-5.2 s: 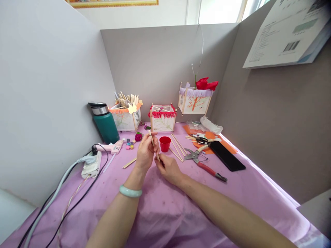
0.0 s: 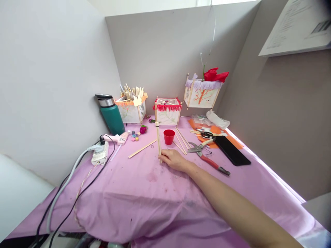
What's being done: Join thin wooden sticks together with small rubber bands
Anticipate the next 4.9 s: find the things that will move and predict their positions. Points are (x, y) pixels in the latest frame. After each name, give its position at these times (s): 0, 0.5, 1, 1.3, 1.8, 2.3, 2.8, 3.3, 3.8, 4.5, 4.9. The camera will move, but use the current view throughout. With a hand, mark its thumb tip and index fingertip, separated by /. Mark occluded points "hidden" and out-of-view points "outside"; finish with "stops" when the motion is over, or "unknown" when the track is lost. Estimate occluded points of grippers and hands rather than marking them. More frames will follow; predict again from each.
bundle of thin wooden sticks: (159, 143) (159, 143) (166, 140) (155, 144) (160, 140) (162, 141) (161, 141) (162, 142) (159, 139) stops
small dark rubber band: (157, 126) (158, 126) (171, 128) (151, 131) (159, 125) (162, 125) (160, 125) (161, 125) (157, 123) stops

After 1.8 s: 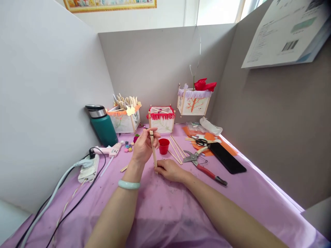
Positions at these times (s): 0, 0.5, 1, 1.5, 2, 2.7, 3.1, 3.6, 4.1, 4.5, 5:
bundle of thin wooden sticks: (154, 151) (156, 152) (155, 153) (155, 153) (153, 151) (152, 152) (152, 153) (151, 153) (152, 152) (151, 151) (146, 149)
small dark rubber band: (152, 136) (155, 136) (153, 136) (154, 136) (149, 134) (150, 135) (148, 136) (146, 136) (147, 136) (147, 136) (133, 135)
left hand: (148, 131)/(156, 128) (155, 135)/(161, 135) (156, 137)/(160, 131) (156, 136)/(159, 137) (151, 135)/(156, 132) (151, 136)/(156, 135) (152, 136)/(154, 138) (148, 135)/(153, 135) (147, 135)/(154, 133) (147, 134)/(152, 134) (136, 133)/(138, 133)
right hand: (156, 169)/(158, 173) (156, 170)/(158, 172) (155, 169)/(157, 172) (155, 170)/(157, 172) (154, 169)/(157, 169) (154, 169)/(157, 170) (154, 169)/(157, 170) (153, 169)/(157, 171) (153, 169)/(157, 171) (154, 169)/(157, 170) (156, 161)/(160, 166)

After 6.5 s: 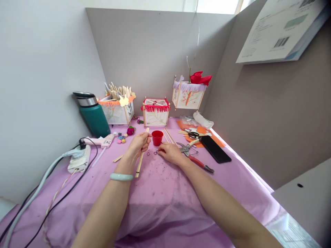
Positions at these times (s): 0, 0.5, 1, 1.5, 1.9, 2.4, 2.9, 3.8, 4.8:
small dark rubber band: (138, 173) hidden hidden hidden hidden (124, 153) (123, 155) (121, 159) (120, 157)
small dark rubber band: (157, 152) (160, 141) (159, 145) (163, 143) (164, 140) (162, 147) (161, 141) (160, 145) (160, 148)
left hand: (149, 134)/(152, 136) (157, 138)/(156, 141) (161, 141)/(155, 144) (161, 137)/(160, 143) (161, 140)/(161, 146) (162, 147)/(160, 153) (159, 140)/(161, 140) (162, 147)/(159, 146) (160, 151)/(160, 151)
right hand: (159, 150)/(158, 151) (161, 142)/(160, 144) (161, 143)/(161, 146) (161, 139)/(162, 148) (161, 142)/(162, 139) (160, 151)/(161, 149) (162, 143)/(160, 148) (161, 140)/(162, 144) (160, 144)/(163, 148)

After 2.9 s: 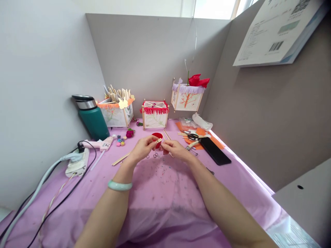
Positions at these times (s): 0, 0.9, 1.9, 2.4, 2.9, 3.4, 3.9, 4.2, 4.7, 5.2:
bundle of thin wooden sticks: (142, 152) (140, 157) (141, 157) (141, 153) (142, 154) (139, 160) (145, 150) (148, 153) (148, 148) (150, 148)
small dark rubber band: (122, 158) (121, 162) (119, 161) (120, 163) (120, 164) (121, 166) (134, 171) (144, 175) (149, 171) (155, 167)
small dark rubber band: (160, 143) (160, 148) (160, 151) (155, 141) (157, 141) (158, 149) (155, 135) (152, 132) (143, 131) (145, 131)
left hand: (159, 142)/(160, 142) (162, 149)/(159, 148) (160, 153)/(160, 154) (157, 141)/(157, 142) (158, 141)/(157, 142) (158, 151)/(160, 152) (156, 137)/(157, 135) (151, 134)/(154, 128) (143, 130)/(149, 126) (147, 133)/(152, 127)
right hand: (162, 146)/(160, 150) (161, 143)/(161, 146) (159, 147)/(162, 150) (158, 147)/(157, 145) (161, 142)/(160, 145) (159, 147)/(160, 150) (156, 149)/(153, 151) (144, 160)/(145, 167) (147, 157)/(150, 163) (148, 156)/(151, 164)

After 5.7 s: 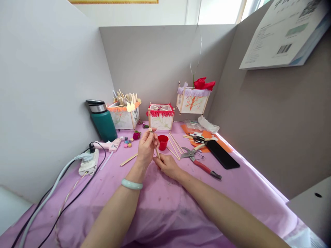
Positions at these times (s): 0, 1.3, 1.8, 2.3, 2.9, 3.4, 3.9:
right hand: (154, 159)/(158, 165) (152, 162)/(156, 167) (153, 161)/(156, 169) (153, 161)/(157, 172) (153, 161)/(157, 171) (153, 162)/(157, 171) (153, 163)/(157, 168)

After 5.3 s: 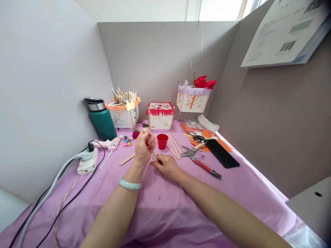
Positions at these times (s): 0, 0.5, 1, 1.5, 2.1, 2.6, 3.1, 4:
bundle of thin wooden sticks: (152, 150) (153, 150) (153, 149) (156, 148) (156, 148) (155, 149) (154, 149) (159, 145)
left hand: (150, 131)/(150, 135) (151, 132)/(153, 134) (153, 133)/(153, 131) (155, 133)/(159, 128) (154, 132)/(157, 130) (155, 133)/(157, 131) (154, 133)/(158, 130) (150, 137)/(150, 134)
right hand: (150, 163)/(159, 166) (150, 163)/(158, 166) (150, 162)/(159, 166) (152, 160)/(157, 165) (152, 160)/(158, 166) (152, 161)/(158, 166) (152, 162)/(157, 167) (170, 151)/(167, 152)

